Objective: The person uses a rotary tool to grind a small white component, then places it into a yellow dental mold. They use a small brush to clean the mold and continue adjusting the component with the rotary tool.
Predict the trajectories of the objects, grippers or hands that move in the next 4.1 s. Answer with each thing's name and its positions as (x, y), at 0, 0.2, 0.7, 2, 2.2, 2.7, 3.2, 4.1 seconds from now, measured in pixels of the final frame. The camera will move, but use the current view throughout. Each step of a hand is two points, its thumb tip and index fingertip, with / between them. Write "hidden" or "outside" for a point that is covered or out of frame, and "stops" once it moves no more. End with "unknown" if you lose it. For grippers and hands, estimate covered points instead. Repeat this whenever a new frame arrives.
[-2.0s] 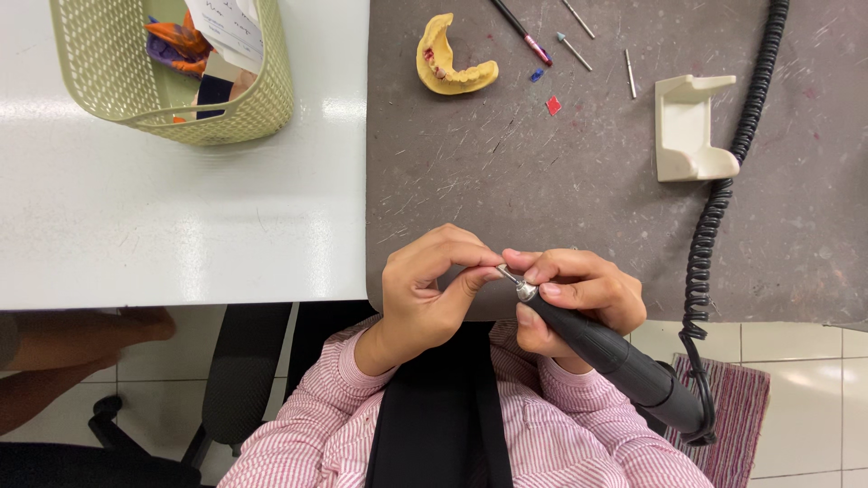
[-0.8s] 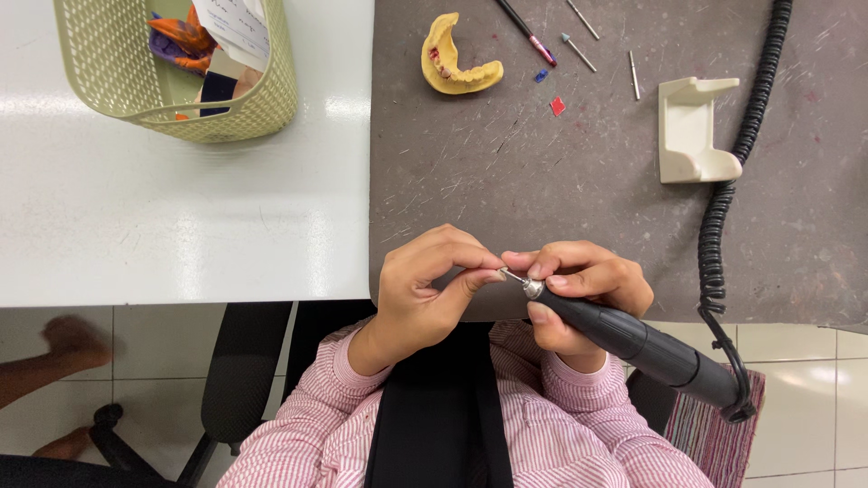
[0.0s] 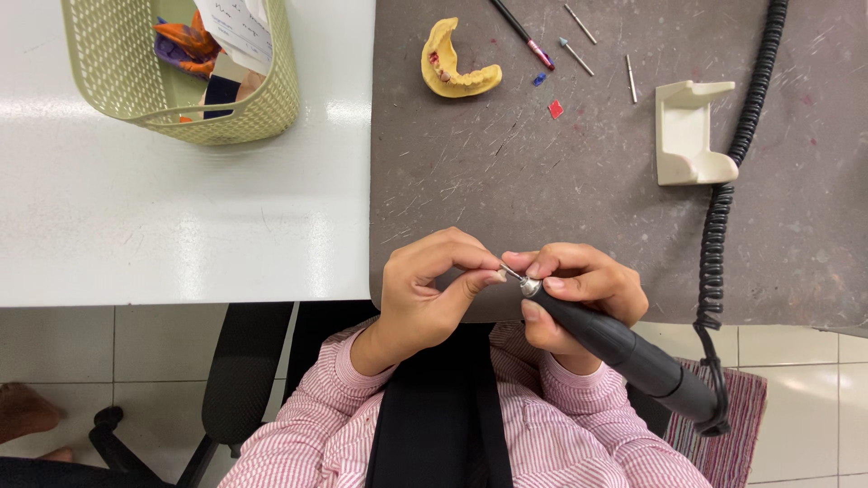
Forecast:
black rotary tool: (617, 347) (617, 350) (617, 350) (697, 98) stops
small white dental component: (502, 271) (505, 271) (503, 270) (492, 273) (494, 278) (465, 287) (407, 135) hidden
left hand: (497, 273)/(494, 267) (497, 274)/(496, 268) (497, 271)/(493, 263) (490, 277)/(491, 267) (489, 281)/(489, 269) (462, 292)/(464, 282) (392, 147)/(387, 139) (427, 50)/(428, 47)
right hand: (525, 295)/(555, 279) (524, 297)/(553, 281) (523, 299)/(554, 282) (712, 144)/(748, 151) (813, 111)/(826, 112) outside outside outside

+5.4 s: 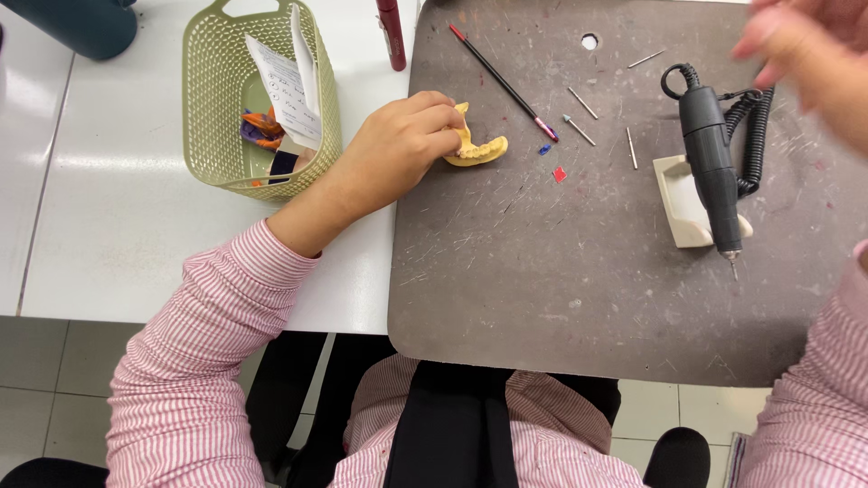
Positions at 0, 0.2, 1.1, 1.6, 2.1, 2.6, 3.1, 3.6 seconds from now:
yellow dental mold: (473, 146) (478, 150) (487, 211) (484, 212) (486, 205) (465, 173) (471, 168) (458, 170)
left hand: (447, 142)/(451, 141) (458, 159)/(455, 153) (479, 223)/(477, 179) (479, 228)/(476, 186) (480, 223)/(474, 177) (472, 200)/(464, 134) (452, 190)/(452, 178) (471, 371)/(547, 372)
right hand: (742, 69)/(728, 59) (548, 214)/(551, 164) (499, 209)/(491, 165) (498, 208)/(491, 165) (499, 205)/(499, 170) (506, 198)/(512, 173) (532, 170)/(538, 157) (485, 356)/(489, 406)

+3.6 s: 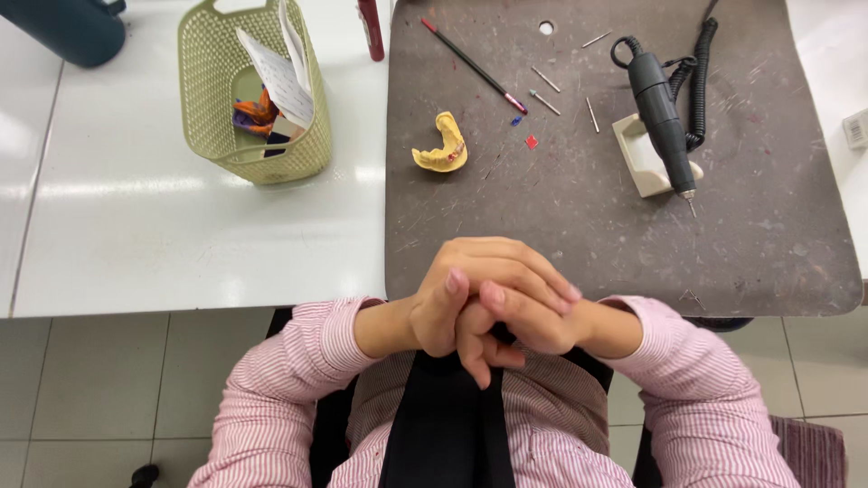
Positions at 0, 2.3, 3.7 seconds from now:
right hand: (483, 302)/(488, 358) outside/(617, 23) (464, 316)/(451, 276)

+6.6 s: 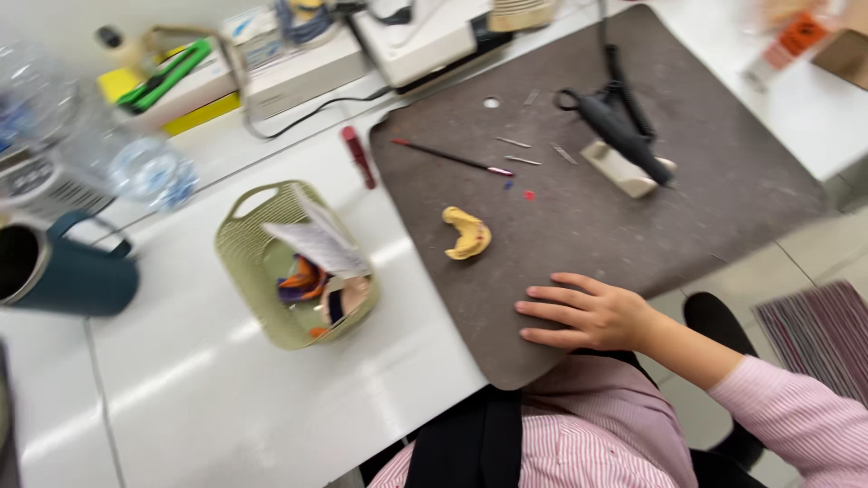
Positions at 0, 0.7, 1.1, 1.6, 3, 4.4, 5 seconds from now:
yellow dental mold: (469, 236) (469, 236) (469, 236) (469, 236) (534, 247) (493, 252) (495, 254)
purple toothbrush: hidden (609, 296) (634, 254) (603, 239) (581, 209) (557, 224) (561, 226)
right hand: (553, 334)/(523, 331) (664, 285)/(574, 275) (622, 278)/(587, 269) (600, 247)/(589, 237) (556, 248)/(573, 211) (579, 219)/(558, 207) (579, 221)/(557, 210)

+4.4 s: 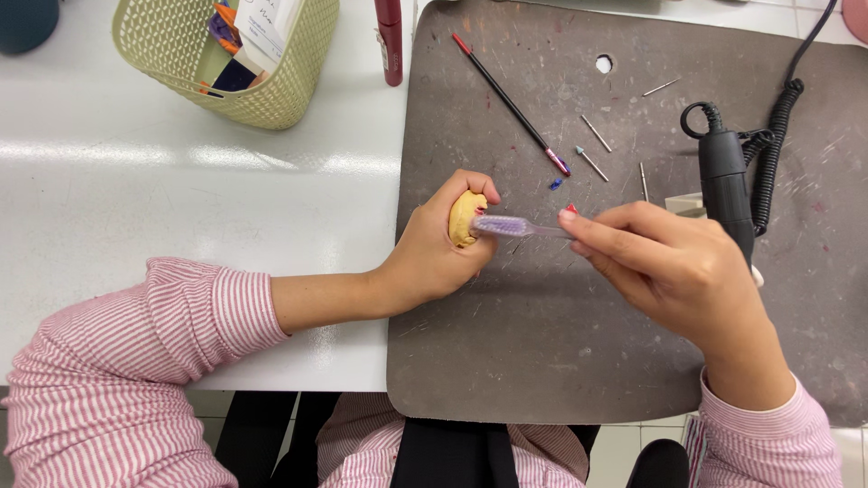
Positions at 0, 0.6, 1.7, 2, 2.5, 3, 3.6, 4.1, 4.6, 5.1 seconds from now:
small white dental component: hidden hidden hidden hidden hidden hidden hidden hidden (529, 220) (549, 223)
yellow dental mold: (467, 218) (464, 222) (468, 230) (484, 234) (502, 245) (468, 203) (488, 198) (451, 187) (461, 186) (483, 200)
purple toothbrush: (556, 232) (560, 238) (553, 192) stops
left hand: (495, 237)/(493, 204) (493, 243)/(491, 207) (499, 256)/(501, 214) (508, 260)/(511, 220) (514, 278)/(518, 214) (499, 233)/(489, 172) (510, 225)/(515, 162) (482, 205)/(455, 142) (485, 200)/(465, 136) (501, 222)/(491, 157)
right hand: (588, 247)/(575, 215) (586, 249)/(571, 216) (518, 234)/(522, 217) (507, 231)/(517, 220) (513, 229)/(518, 214) (528, 202)/(529, 197) (544, 197)/(499, 195) (529, 232)/(515, 187) (541, 228)/(547, 217) (562, 227)/(559, 214)

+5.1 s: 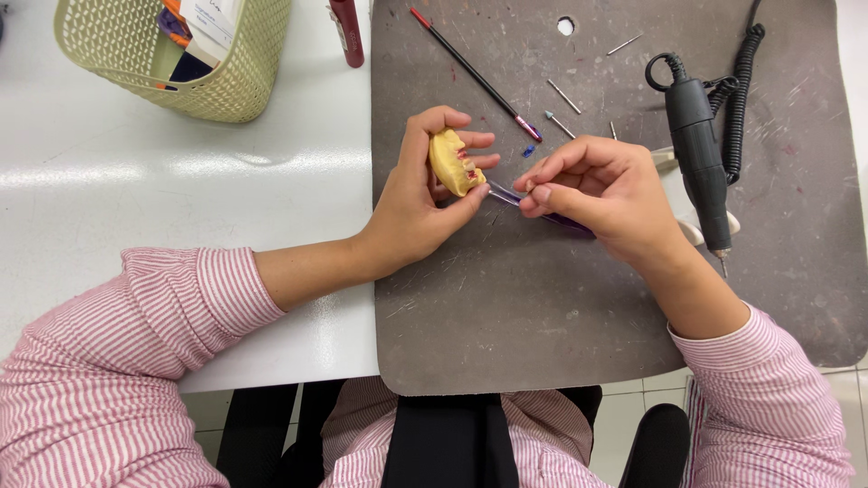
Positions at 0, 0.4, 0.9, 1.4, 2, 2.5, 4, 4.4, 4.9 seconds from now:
small white dental component: (529, 187) (529, 190) (533, 189) (534, 194) (498, 195) (502, 196) (486, 191) (479, 187) (472, 173)
yellow dental mold: (453, 164) (474, 180) (475, 185) (473, 184) (473, 191) (470, 191) (459, 175) (461, 175) (452, 166)
left hand: (481, 190)/(465, 123) (499, 218)/(488, 147) (502, 222)/(491, 149) (499, 222)/(488, 151) (506, 223)/(481, 159) (506, 223)/(475, 163) (476, 199)/(472, 137) (479, 200)/(475, 137) (482, 192)/(459, 126)
right hand: (542, 191)/(538, 177) (544, 197)/(539, 171) (547, 194)/(541, 175) (549, 199)/(540, 176) (515, 209)/(505, 192) (519, 201)/(504, 183) (503, 200)/(499, 177) (496, 201)/(493, 178) (493, 186)/(483, 169)

